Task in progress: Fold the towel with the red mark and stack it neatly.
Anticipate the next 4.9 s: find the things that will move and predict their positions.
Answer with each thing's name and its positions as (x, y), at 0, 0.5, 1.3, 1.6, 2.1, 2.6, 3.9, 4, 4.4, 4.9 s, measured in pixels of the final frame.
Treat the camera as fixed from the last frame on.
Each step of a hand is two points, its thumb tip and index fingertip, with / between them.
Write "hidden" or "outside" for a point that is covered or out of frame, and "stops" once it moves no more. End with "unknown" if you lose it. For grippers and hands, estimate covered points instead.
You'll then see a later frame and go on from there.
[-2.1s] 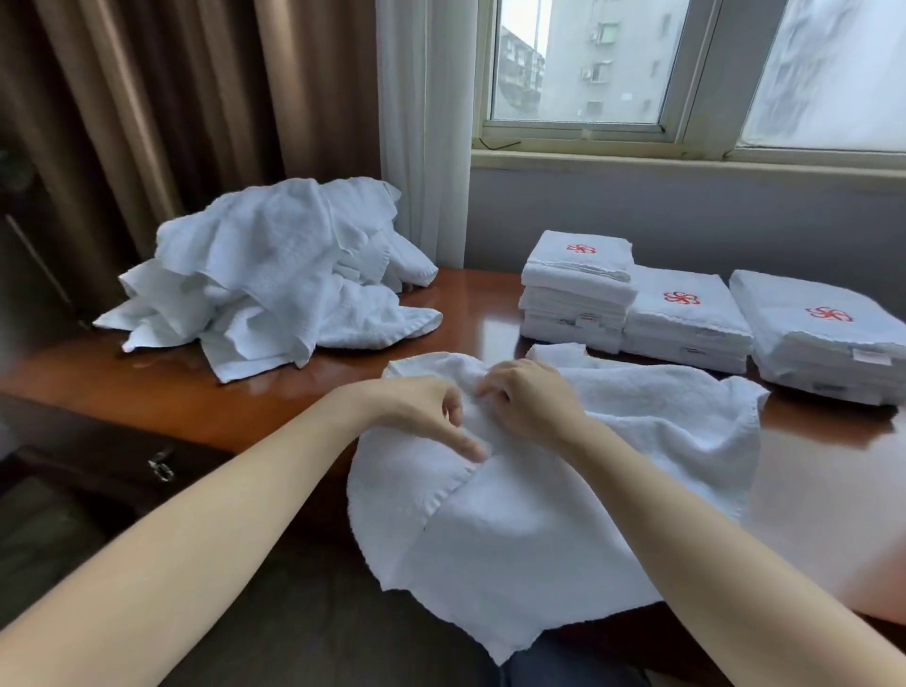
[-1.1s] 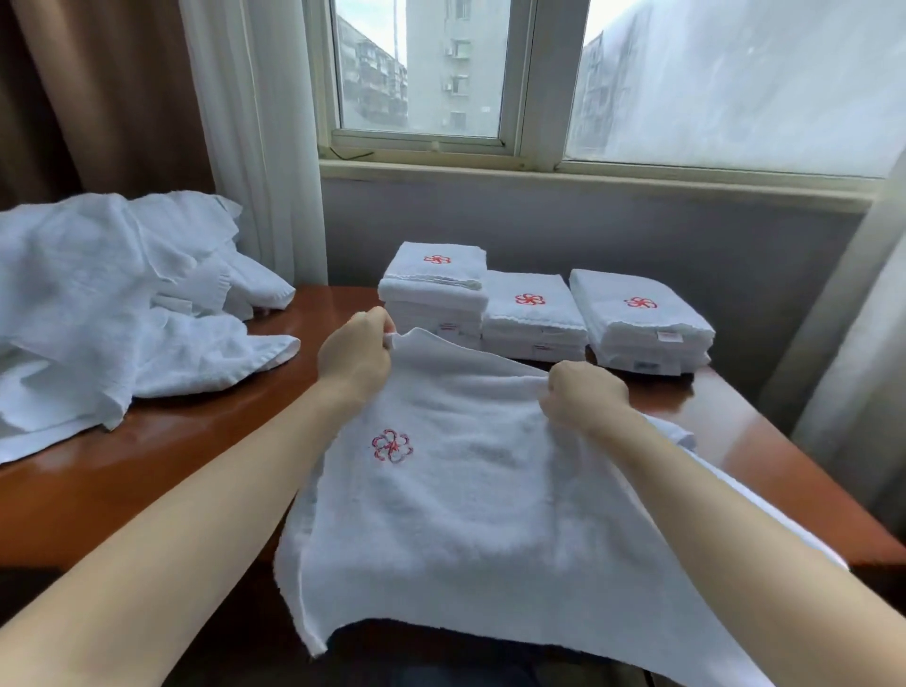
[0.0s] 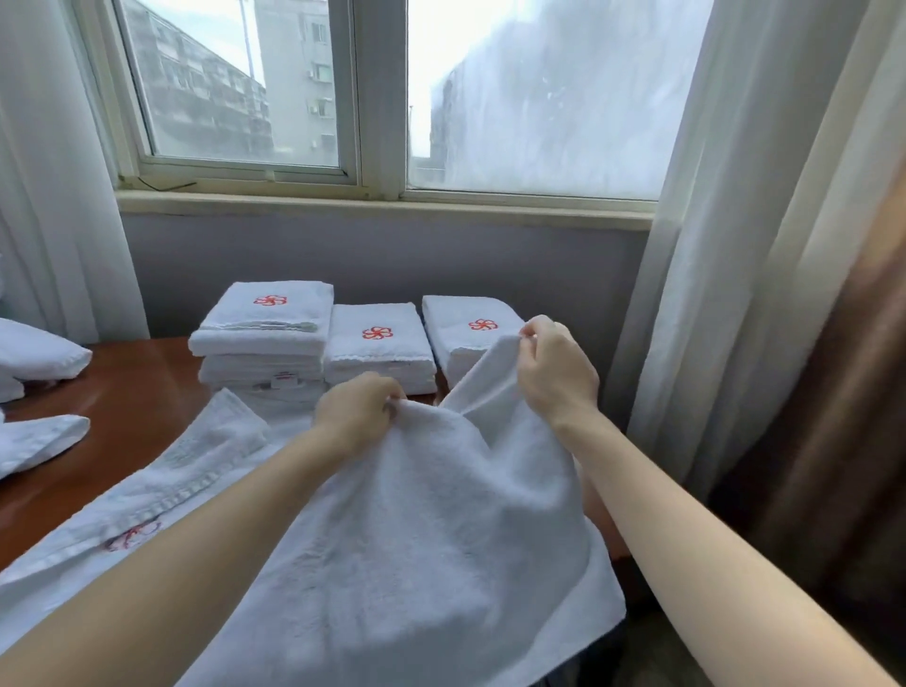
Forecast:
white towel with red flower mark: (347, 545) (361, 531) (382, 520) (390, 522) (386, 509) (405, 536) (336, 535) (335, 532) (341, 528) (324, 578)
left hand: (387, 399)/(403, 398) (450, 415)/(463, 387) (570, 418)/(569, 398) (562, 425)/(578, 407) (536, 306)/(554, 305) (574, 384)/(585, 354) (394, 421)/(410, 393) (399, 415)/(411, 382) (395, 364)/(397, 361) (426, 435)/(417, 434)
right hand: (532, 330)/(524, 331) (541, 393)/(538, 378) (610, 432)/(602, 404) (622, 429)/(610, 400) (595, 372)/(618, 375) (683, 410)/(674, 382) (496, 403)/(482, 397) (500, 388)/(483, 386) (533, 356)/(509, 347) (572, 403)/(543, 398)

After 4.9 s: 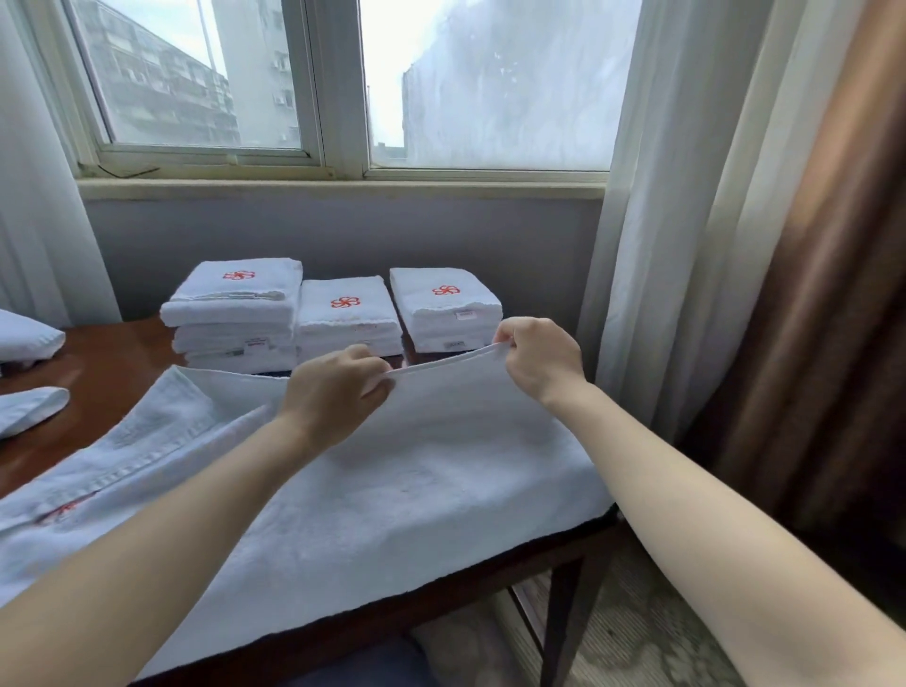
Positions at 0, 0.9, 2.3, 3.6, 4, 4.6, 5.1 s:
white towel with red flower mark: (297, 503) (324, 495) (357, 477) (315, 471) (323, 472) (350, 477) (336, 470)
left hand: (388, 380)/(380, 381) (420, 420)/(417, 403) (221, 405)/(204, 396) outside/(12, 405) (127, 395)/(142, 380) (208, 432)/(198, 402) (144, 574)/(163, 506)
right hand: (520, 345)/(495, 344) (487, 399)/(476, 396) (280, 385)/(275, 378) (219, 413)/(213, 415) (255, 390)/(235, 392) (272, 417)/(285, 389) (206, 513)/(198, 476)

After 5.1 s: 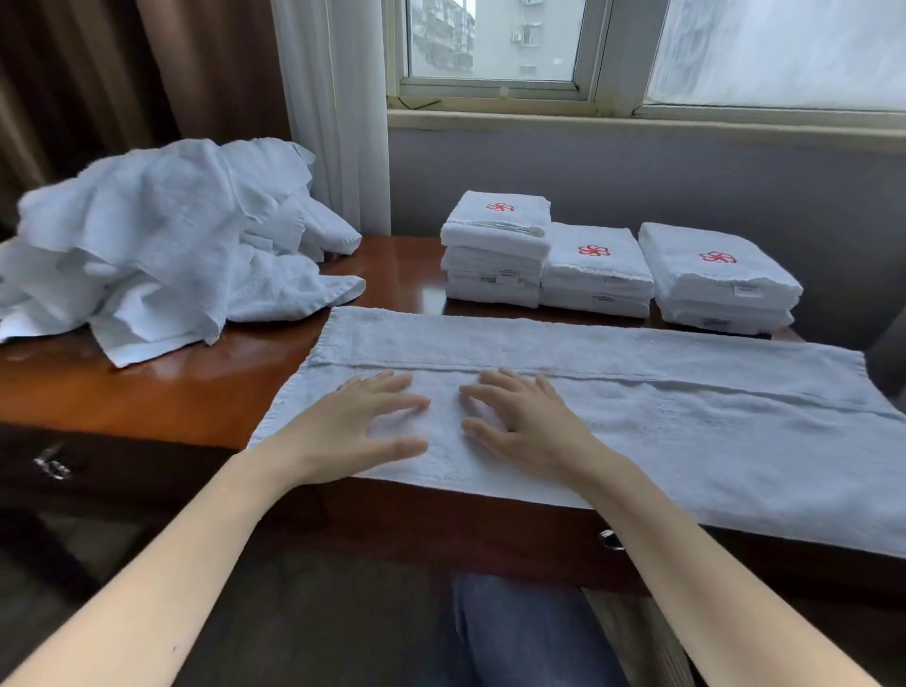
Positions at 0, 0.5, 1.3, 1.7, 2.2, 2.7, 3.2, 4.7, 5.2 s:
white towel with red flower mark: (580, 418) (595, 428) (597, 364) (584, 362) (593, 365) (534, 371) (540, 363) (570, 374) (525, 372)
left hand: (427, 444)/(436, 395) (381, 423)/(383, 421) (401, 286)/(405, 292) (366, 309)/(396, 301) (457, 327)/(454, 310) (600, 339)/(617, 336) (719, 410)/(738, 397) (780, 389)/(802, 370) (798, 357)/(795, 358)
right hand: (467, 413)/(459, 380) (460, 478)/(457, 444) (529, 293)/(524, 306) (520, 315)/(514, 323) (521, 317)/(513, 321) (646, 366)/(634, 339) (760, 431)/(759, 409) (870, 371)/(860, 395) (873, 315)/(870, 308)

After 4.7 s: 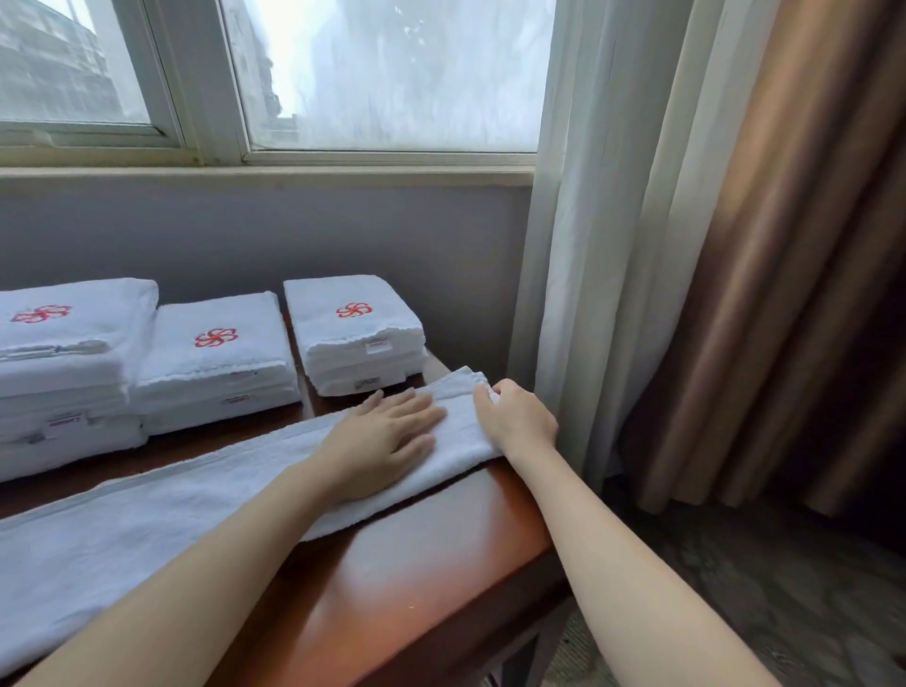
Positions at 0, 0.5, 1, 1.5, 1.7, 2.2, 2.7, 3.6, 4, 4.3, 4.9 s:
white towel with red flower mark: (241, 496) (158, 537) (106, 564) (68, 576) (73, 580) (41, 585) (28, 580) (120, 541) (100, 553) (116, 535) (237, 502)
left hand: (430, 435)/(445, 404) (422, 411)/(425, 407) (164, 329)/(254, 358) (155, 477)/(166, 449) (104, 480)/(100, 481) (187, 493)/(205, 446) (142, 488)/(150, 447) outside outside (56, 406)/(45, 374) (224, 406)/(267, 412)
right hand: (490, 384)/(494, 401) (466, 345)/(465, 337) (207, 351)/(221, 315) (241, 421)/(210, 393) (247, 420)/(222, 406) (233, 469)/(241, 425) (212, 476)/(232, 418) outside outside (2, 343)/outside (277, 419)/(280, 410)

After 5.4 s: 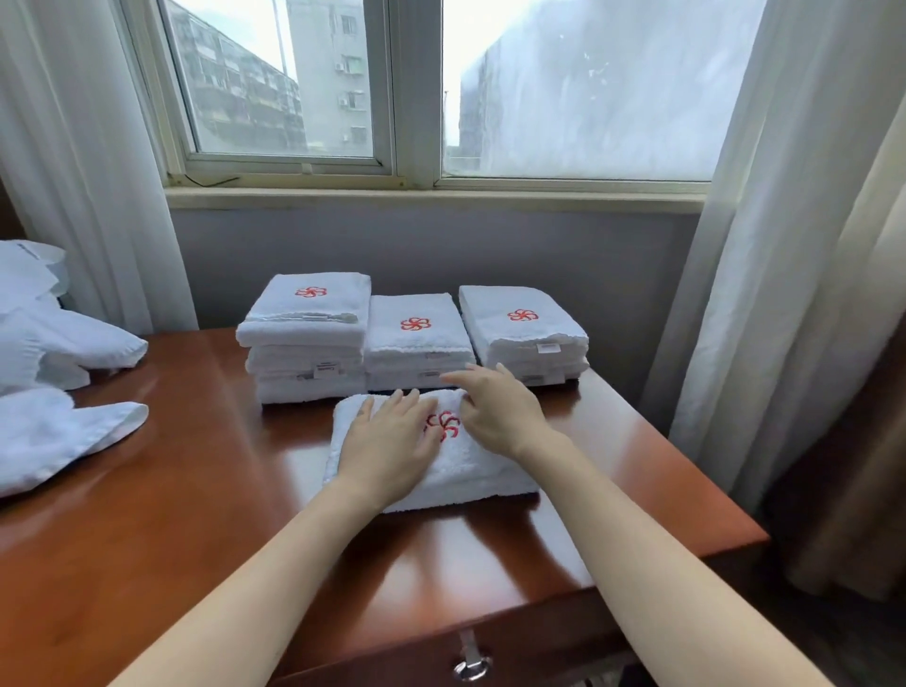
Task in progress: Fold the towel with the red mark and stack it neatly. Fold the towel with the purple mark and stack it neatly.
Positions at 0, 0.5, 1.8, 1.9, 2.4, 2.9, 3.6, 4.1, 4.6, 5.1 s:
white towel with red flower mark: (439, 450) (432, 454) (401, 477) (401, 472) (408, 362) (429, 293) (417, 312) (418, 301) stops
left hand: (436, 422)/(435, 396) (432, 442)/(429, 404) (334, 521)/(348, 445) (333, 512)/(349, 442) (331, 409)/(348, 315) (373, 302)/(385, 249) (373, 309)/(387, 313) (320, 328)/(327, 300) (18, 427)/(35, 378) outside
right hand: (468, 393)/(441, 372) (456, 413)/(460, 408) (451, 493)/(434, 419) (454, 493)/(436, 416) (472, 409)/(454, 310) (471, 298)/(461, 249) (446, 309)/(439, 297) (353, 308)/(341, 287) (110, 384)/(85, 365) outside

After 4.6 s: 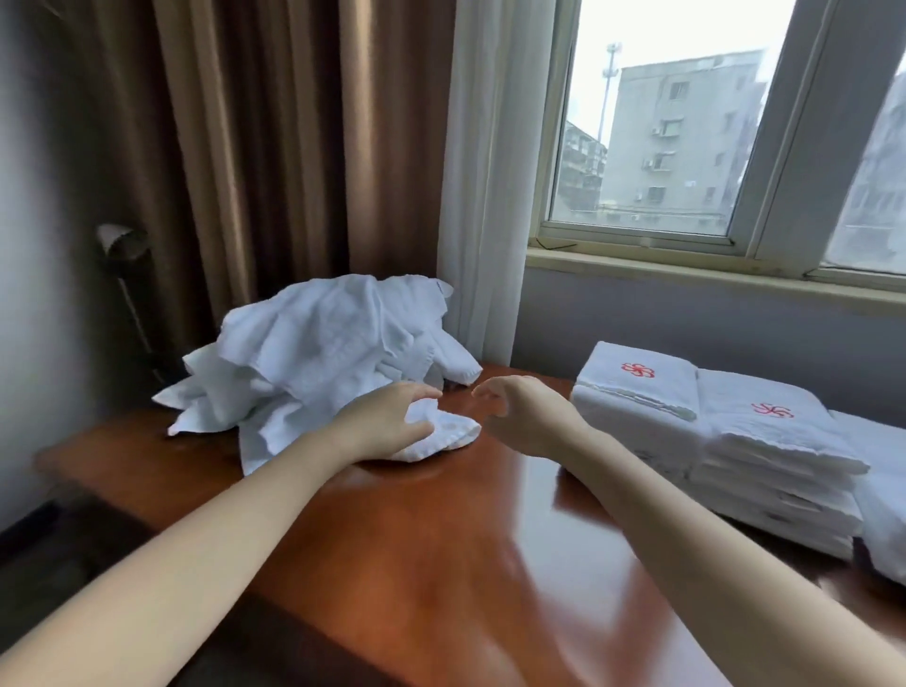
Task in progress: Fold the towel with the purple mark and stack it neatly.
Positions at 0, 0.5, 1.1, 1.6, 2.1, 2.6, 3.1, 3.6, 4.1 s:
white towel with purple mark: (311, 340) (311, 340) (309, 352) (351, 357) (380, 463) (475, 557) (505, 605) (524, 606) (666, 650)
left hand: (429, 422)/(442, 389) (292, 398)/(315, 361) (333, 345)/(308, 369) (385, 321)/(379, 341) (540, 470)/(524, 495) (774, 638)/(736, 672) (706, 545)/(726, 535) (757, 545)/(759, 544) outside
right hand: (487, 414)/(472, 390) (371, 387)/(362, 362) (339, 368)/(342, 356) (440, 319)/(434, 333) (593, 460)/(608, 485) (827, 610)/(870, 680) (793, 584)/(749, 556) (818, 570)/(812, 584) outside

